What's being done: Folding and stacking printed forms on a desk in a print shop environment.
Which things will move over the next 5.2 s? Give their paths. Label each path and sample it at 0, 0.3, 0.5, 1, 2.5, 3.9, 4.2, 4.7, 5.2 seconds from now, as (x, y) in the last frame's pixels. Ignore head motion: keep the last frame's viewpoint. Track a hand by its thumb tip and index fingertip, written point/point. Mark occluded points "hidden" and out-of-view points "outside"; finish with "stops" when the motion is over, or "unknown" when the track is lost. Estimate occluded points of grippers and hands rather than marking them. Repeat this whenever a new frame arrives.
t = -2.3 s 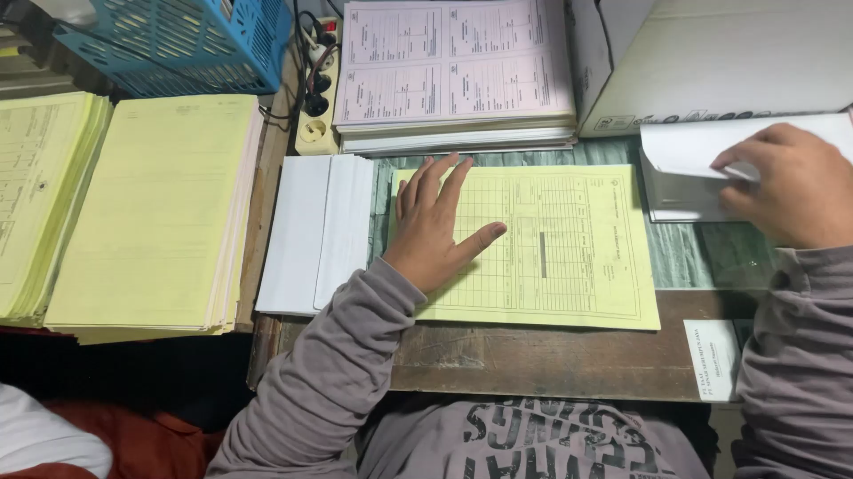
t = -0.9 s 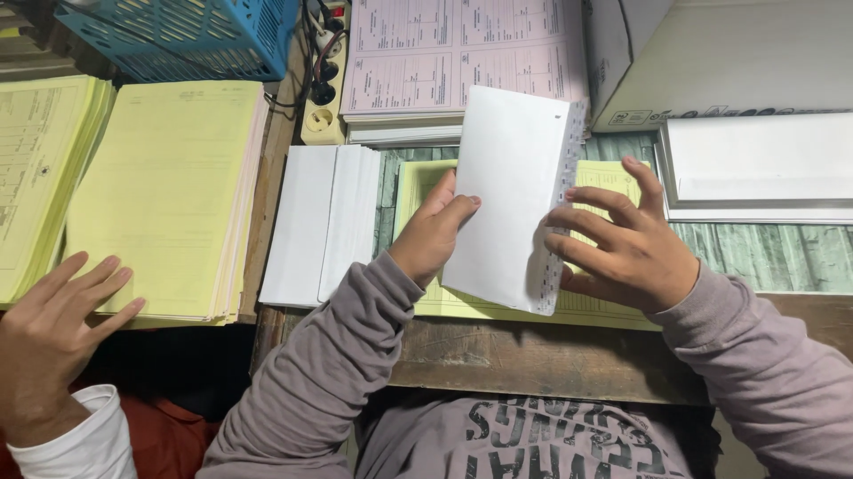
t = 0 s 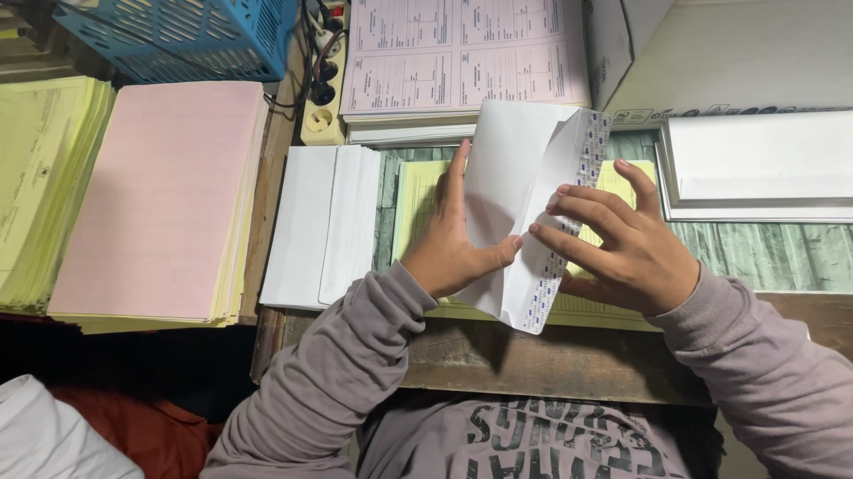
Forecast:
white envelope: (526, 210) (535, 210) (525, 201) (497, 168) (582, 206) (329, 219) (337, 212) stops
white printed form: hidden hidden (541, 181) (653, 129) (522, 139) (588, 183) (582, 188) (556, 204) (555, 209)
left hand: (522, 242)/(463, 142) (527, 249)/(470, 138) (521, 237)/(458, 139) (493, 203)/(426, 123) (537, 235)/(529, 191) (323, 208)/(278, 181) (351, 185)/(315, 159) (544, 226)/(536, 192) (547, 222)/(542, 199)
right hand: (545, 264)/(538, 226) (553, 245)/(529, 225) (549, 270)/(532, 218) (682, 155)/(693, 145) (601, 201)/(570, 190) (624, 191)/(602, 165) (612, 197)/(625, 139) (579, 209)/(597, 187) (568, 223)/(589, 196)

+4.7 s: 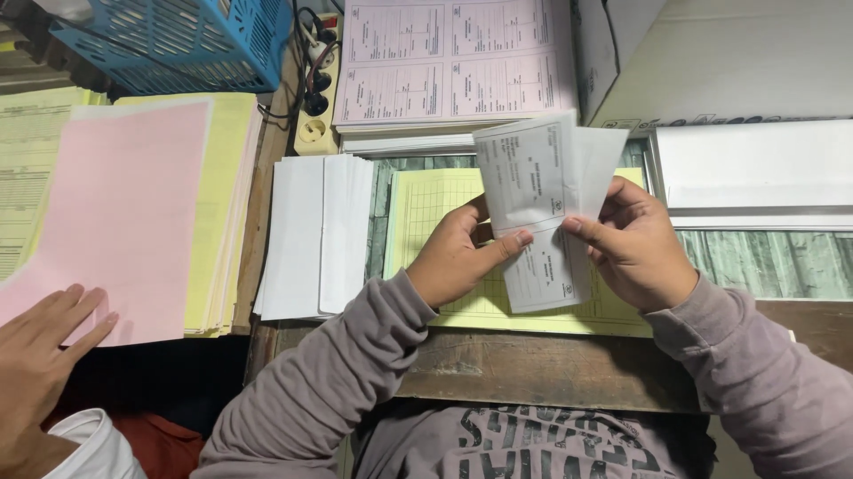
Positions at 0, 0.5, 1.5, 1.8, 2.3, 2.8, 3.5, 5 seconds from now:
white printed form: (540, 216) (538, 221) (549, 175) (556, 177) (517, 243) (519, 247) (514, 249) (510, 248)
left hand: (527, 238)/(521, 203) (528, 236)/(525, 212) (446, 209)/(448, 215) (464, 214)/(403, 122) (429, 246)/(383, 148) (427, 254)/(408, 179) (421, 255)/(411, 201) (508, 274)/(502, 220)
right hand: (563, 221)/(580, 199) (551, 235)/(572, 208) (644, 178)/(664, 170) (657, 170)/(692, 147) (627, 240)/(614, 208) (623, 253)/(611, 212) (590, 244)/(592, 214) (523, 275)/(518, 219)

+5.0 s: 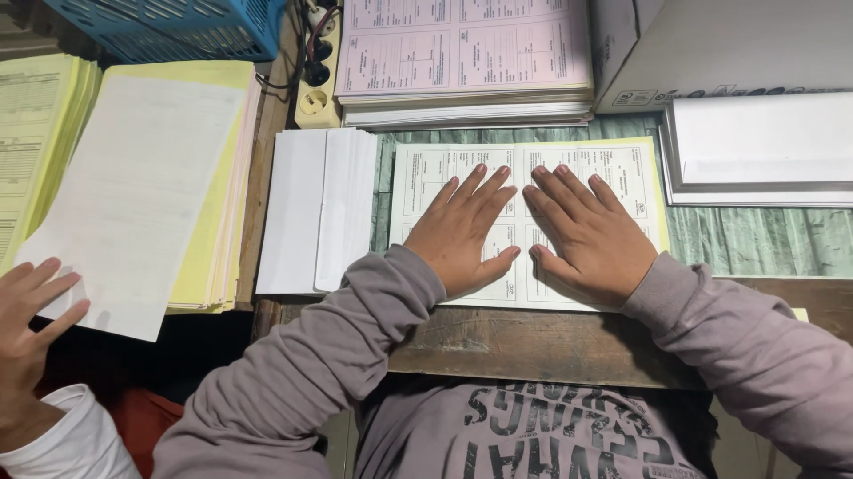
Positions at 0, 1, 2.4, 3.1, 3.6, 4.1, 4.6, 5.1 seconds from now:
left hand: (518, 249)/(512, 195) (521, 256)/(515, 179) (537, 286)/(552, 211) (535, 274)/(531, 194) (516, 222)/(451, 158) (518, 223)/(447, 159) (542, 238)/(485, 168) (528, 219)/(451, 161)
right hand: (532, 251)/(528, 194) (522, 256)/(528, 185) (555, 228)/(557, 165) (543, 238)/(557, 174) (530, 246)/(549, 172) (539, 232)/(585, 161) (529, 241)/(570, 171) (531, 244)/(560, 174)

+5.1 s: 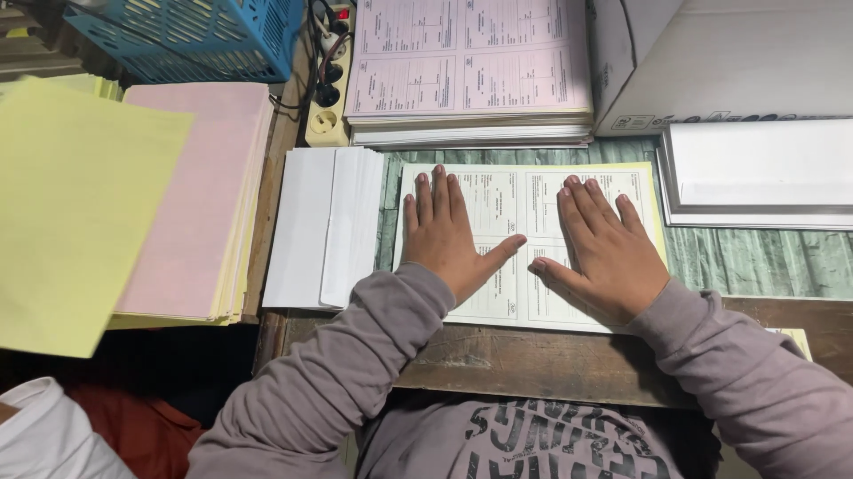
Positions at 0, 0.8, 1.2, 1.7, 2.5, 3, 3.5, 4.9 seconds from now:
white envelope: (765, 162) (755, 157) (560, 225) (542, 230) (534, 227) (533, 226) (529, 222) (490, 228)
yellow printed form: hidden hidden hidden hidden (525, 212) (511, 235) (517, 204) (638, 184)
left hand: (527, 239)/(453, 181) (504, 220)/(484, 165) (492, 225)/(513, 183) (520, 269)/(484, 168) (512, 246)/(477, 163) (513, 246)/(481, 165) (497, 229)/(461, 161) (449, 183)/(432, 148)
right hand: (530, 263)/(559, 196) (751, 197)/(747, 182) (567, 252)/(555, 258) (534, 285)/(531, 280) (542, 291)/(528, 246) (534, 299)/(521, 238) (532, 300)/(522, 233) (715, 145)/(711, 150)

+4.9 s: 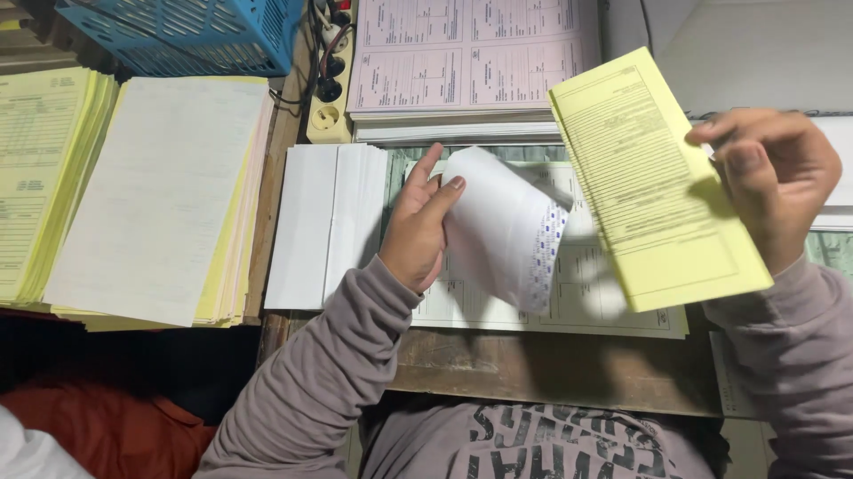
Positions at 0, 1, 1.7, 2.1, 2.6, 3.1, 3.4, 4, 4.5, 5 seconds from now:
white envelope: (500, 229) (560, 212) (565, 181) (546, 226) (369, 156) (333, 215) (321, 231) stops
yellow printed form: (656, 184) (537, 103) (608, 93) (577, 135) (563, 151) (546, 173) (552, 181) (597, 221) (558, 216) (550, 204)
left hand: (457, 181)/(439, 144) (498, 198)/(513, 198) (578, 306)/(496, 158) (566, 330)/(503, 179) (439, 227)/(303, 127) (372, 226)/(309, 170) (480, 367)/(499, 232) (454, 338)/(497, 215) (495, 345)/(484, 210) (528, 253)/(539, 224)
right hand: (740, 143)/(735, 148) (598, 231)/(576, 209) (561, 232)/(597, 262) (552, 277)/(559, 264) (590, 203)/(571, 173) (566, 198)/(562, 157) (582, 184)/(591, 138) (565, 145)/(530, 151) (542, 138)/(537, 143) (590, 215)/(603, 201)

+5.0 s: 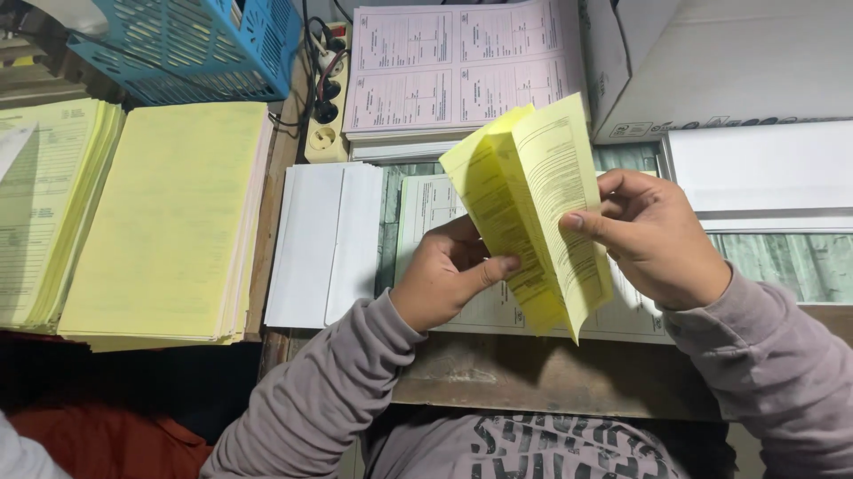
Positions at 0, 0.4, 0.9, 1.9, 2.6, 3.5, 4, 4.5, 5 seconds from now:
yellow printed form: (533, 213) (549, 201) (585, 290) (507, 187) (575, 251) (533, 251) (528, 260) stops
left hand: (513, 260)/(524, 232) (474, 232)/(431, 156) (491, 264)/(494, 206) (363, 184)/(349, 153) (491, 271)/(496, 260) (436, 240)/(408, 173) (432, 244)/(465, 219) (505, 274)/(510, 208) (517, 286)/(484, 211)
right hand: (573, 222)/(584, 209) (608, 204)/(586, 178) (607, 252)/(573, 234) (643, 207)/(636, 142) (629, 189)/(617, 148) (634, 221)/(618, 186) (577, 247)/(601, 197) (538, 247)/(540, 198) (526, 273)/(547, 202)

